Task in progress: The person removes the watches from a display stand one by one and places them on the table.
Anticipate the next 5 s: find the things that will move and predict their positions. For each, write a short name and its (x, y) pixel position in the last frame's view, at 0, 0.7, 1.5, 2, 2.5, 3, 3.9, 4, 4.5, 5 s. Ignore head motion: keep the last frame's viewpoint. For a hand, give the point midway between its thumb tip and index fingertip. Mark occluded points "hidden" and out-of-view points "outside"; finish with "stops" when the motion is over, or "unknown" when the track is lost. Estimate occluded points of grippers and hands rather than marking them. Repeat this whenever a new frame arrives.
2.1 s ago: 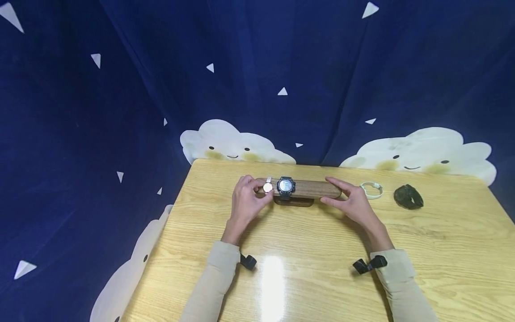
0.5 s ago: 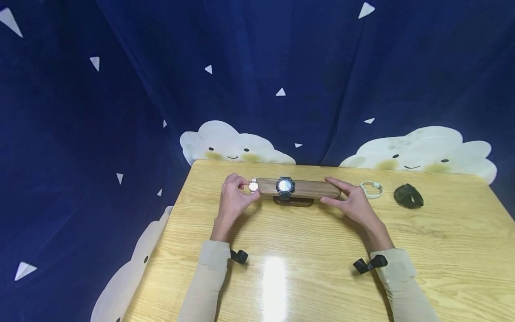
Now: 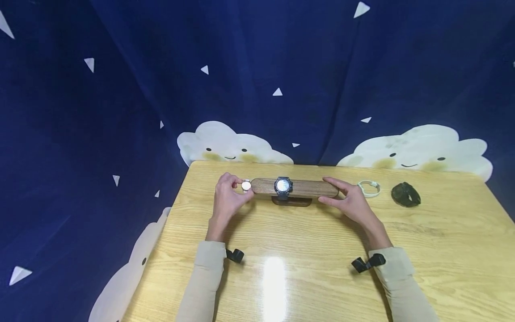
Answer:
small rose-gold watch with white strap: (246, 186) (234, 185) (237, 191) (239, 193) (239, 193) (237, 192) (235, 194) stops
left hand: (250, 189) (238, 187) (240, 194) (240, 196) (240, 196) (242, 187) (248, 176) (251, 176) (265, 180) (275, 183)

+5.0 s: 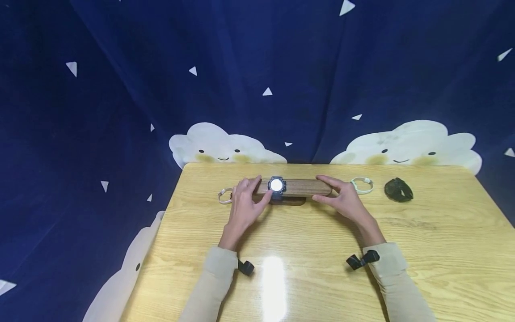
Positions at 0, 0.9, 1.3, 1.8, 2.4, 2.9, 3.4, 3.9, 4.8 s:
black round-faced sports watch: (277, 186) (277, 187) (275, 187) (275, 186) (271, 187) (271, 188) (266, 187) (259, 186) (252, 186)
left hand: (268, 183) (278, 188) (277, 188) (277, 187) (274, 189) (274, 188) (268, 189) (262, 189) (254, 189)

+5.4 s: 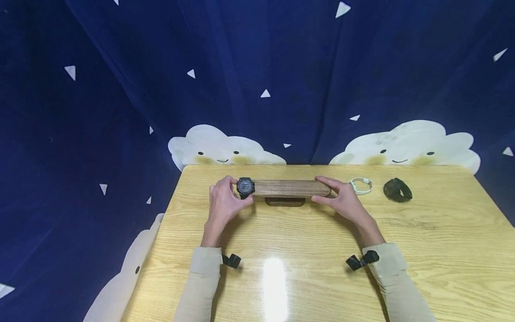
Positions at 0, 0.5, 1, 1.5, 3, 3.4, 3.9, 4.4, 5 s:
black round-faced sports watch: (245, 187) (240, 186) (233, 185) (225, 184) (203, 189) stops
left hand: (248, 190) (242, 189) (235, 188) (228, 187) (207, 191) (204, 193) (205, 194) (206, 192) (209, 180)

